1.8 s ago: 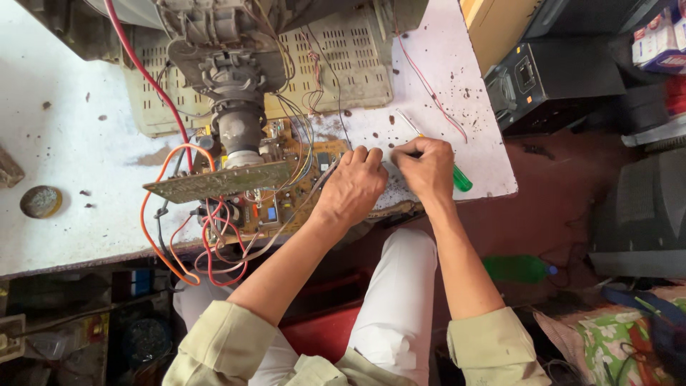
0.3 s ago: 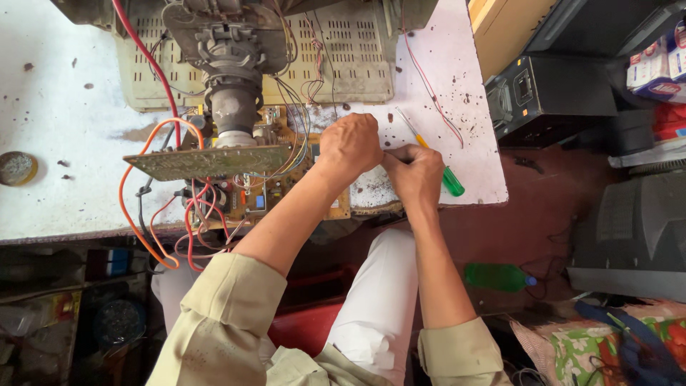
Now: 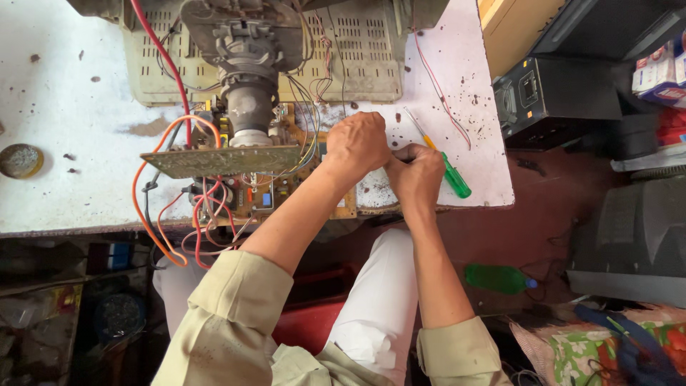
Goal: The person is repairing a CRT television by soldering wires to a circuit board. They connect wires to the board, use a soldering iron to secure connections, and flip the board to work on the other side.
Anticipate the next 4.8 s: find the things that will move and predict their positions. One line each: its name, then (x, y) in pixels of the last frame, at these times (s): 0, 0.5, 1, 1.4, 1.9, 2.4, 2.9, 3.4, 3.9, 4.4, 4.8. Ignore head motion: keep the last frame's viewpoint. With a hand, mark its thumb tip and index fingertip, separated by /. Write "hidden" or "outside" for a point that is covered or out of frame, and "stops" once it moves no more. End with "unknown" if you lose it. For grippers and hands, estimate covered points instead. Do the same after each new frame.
left hand: (379, 143)/(370, 131) (384, 137)/(376, 122) (388, 136)/(374, 117) (390, 129)/(380, 115) (391, 128)/(375, 108) (390, 129)/(372, 108) (389, 132)/(374, 115) (394, 157)/(403, 137) (371, 187)/(385, 168) (375, 179)/(374, 166) (382, 181)/(384, 178)
right hand: (386, 153)/(393, 156) (390, 151)/(397, 158) (389, 151)/(396, 157) (393, 150)/(397, 154) (393, 152)/(396, 157) (393, 150)/(400, 156) (398, 149)/(403, 154) (394, 221)/(398, 218) (59, 172)/(48, 173) (401, 188)/(411, 173) (408, 198)/(411, 186)

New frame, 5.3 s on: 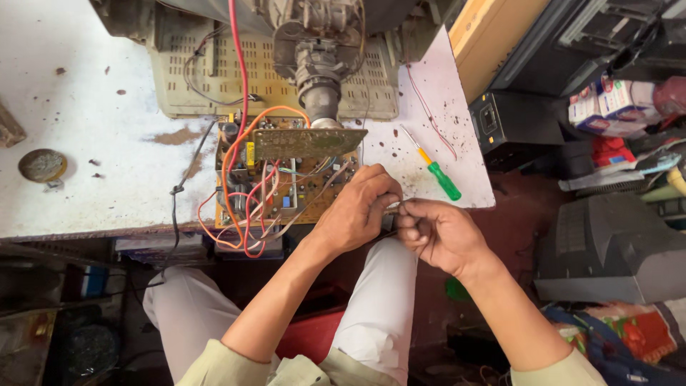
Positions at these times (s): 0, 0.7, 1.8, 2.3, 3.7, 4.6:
small round flux tin: (43, 165) (43, 165) (59, 272) (420, 229) (414, 210) (467, 178)
left hand: (388, 199)/(395, 196) (378, 210)/(388, 193) (368, 204)/(377, 193) (397, 195)/(401, 190) (412, 195)/(414, 189) (371, 190)/(374, 181)
right hand: (404, 213)/(402, 210) (415, 208)/(405, 212) (75, 298)/(94, 249) (421, 251)/(429, 218) (411, 227)/(416, 200) (457, 182)/(473, 178)

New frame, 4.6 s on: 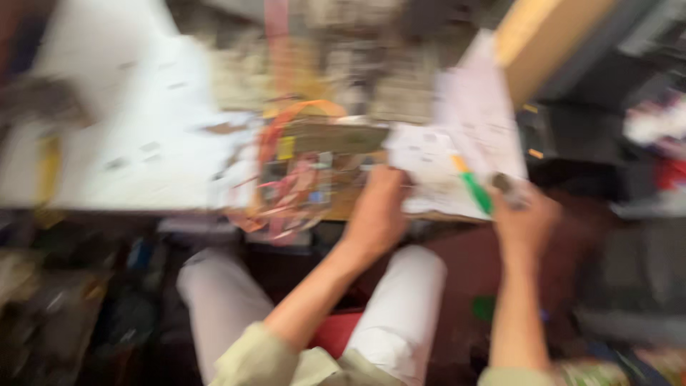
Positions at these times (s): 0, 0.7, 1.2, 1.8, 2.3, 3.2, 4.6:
yellow-handled soldering iron: (48, 161) (48, 161) (46, 191) (645, 310) (558, 240) (555, 223) (492, 260)
thin black wire: hidden hidden hidden (385, 135) (397, 128) (394, 125) (399, 123)
left hand: (402, 194)/(406, 185) (400, 190)/(403, 176) (411, 193)/(417, 178) (405, 187)/(407, 184) (431, 180)/(436, 172) (429, 181)/(434, 172) (426, 182)/(424, 178)
right hand: (494, 193)/(513, 190) (90, 212)/(34, 194) (31, 210)/(61, 197) (672, 325)/(647, 312) (555, 240)/(560, 229) (549, 221)/(553, 210) (492, 271)/(495, 256)

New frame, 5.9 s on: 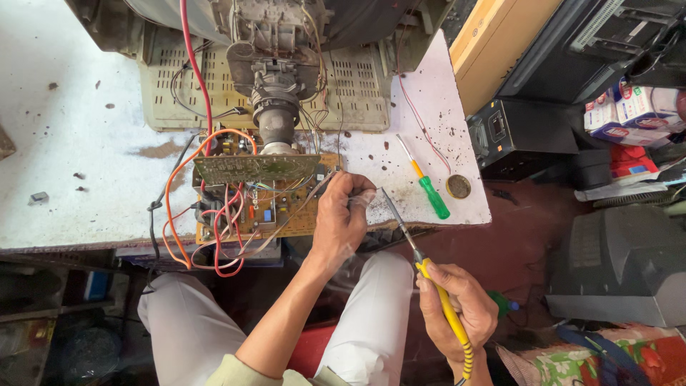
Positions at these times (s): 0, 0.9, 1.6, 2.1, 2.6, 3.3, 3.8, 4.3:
yellow-handled soldering iron: (428, 272) (426, 273) (426, 277) (426, 278) (425, 279) (424, 281) (438, 282) (478, 260)
left hand: (368, 193)/(367, 191) (363, 196)/(365, 190) (366, 194)/(364, 192) (361, 196)/(361, 195) (362, 197)/(360, 194) (363, 197)/(359, 196) (365, 196)/(357, 196) (354, 199)/(356, 197)
right hand: (425, 280)/(431, 266) (423, 281)/(430, 267) (423, 284)/(429, 271) (423, 285)/(430, 273) (422, 287)/(427, 274) (422, 287)/(427, 275) (438, 288)/(445, 278) (490, 276)/(494, 264)

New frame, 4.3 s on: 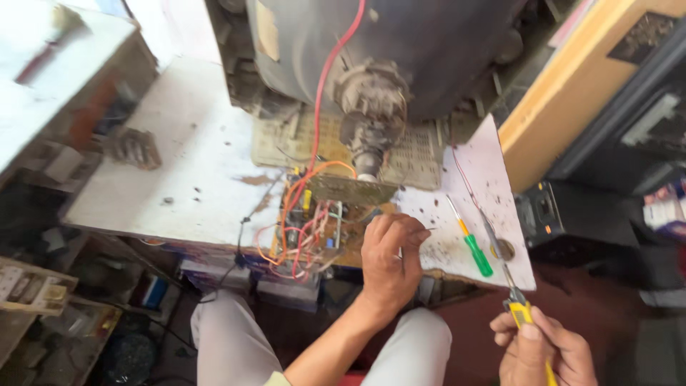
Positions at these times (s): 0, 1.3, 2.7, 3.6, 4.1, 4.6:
yellow-handled soldering iron: (521, 313) (457, 305) (421, 305) (439, 308) (527, 313) (489, 318)
left hand: (414, 234)/(417, 232) (376, 213)/(371, 212) (377, 212)/(373, 212) (376, 211)/(371, 213) (375, 212)/(369, 214) (372, 215)/(364, 218)
right hand: (533, 330)/(537, 319) (459, 316)/(466, 304) (414, 307)/(422, 299) (434, 318)/(444, 307) (549, 324)/(530, 320) (506, 325)/(498, 315)

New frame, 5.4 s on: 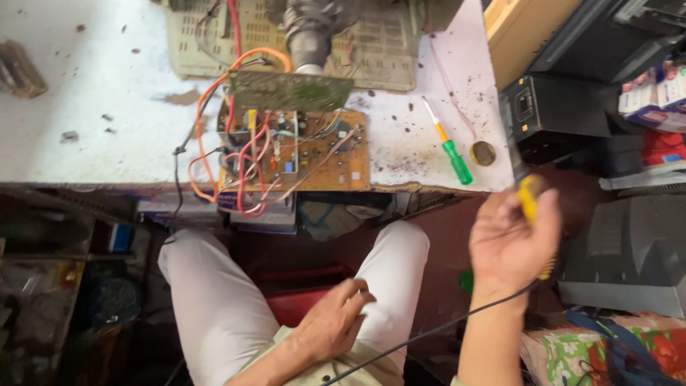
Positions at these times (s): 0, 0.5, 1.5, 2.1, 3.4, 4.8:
yellow-handled soldering iron: (528, 195) (568, 112) (461, 243) (487, 267) (499, 285) (539, 203)
left hand: (366, 315)/(377, 295) (236, 337)/(301, 340) (313, 311)/(314, 293) (383, 311)/(387, 303) (375, 306)/(380, 300) (387, 317)/(392, 305)
right hand: (552, 198)/(529, 202) (596, 130)/(581, 110) (480, 240)/(461, 236) (501, 267)/(492, 264) (513, 286)/(510, 286) (550, 195)/(547, 200)

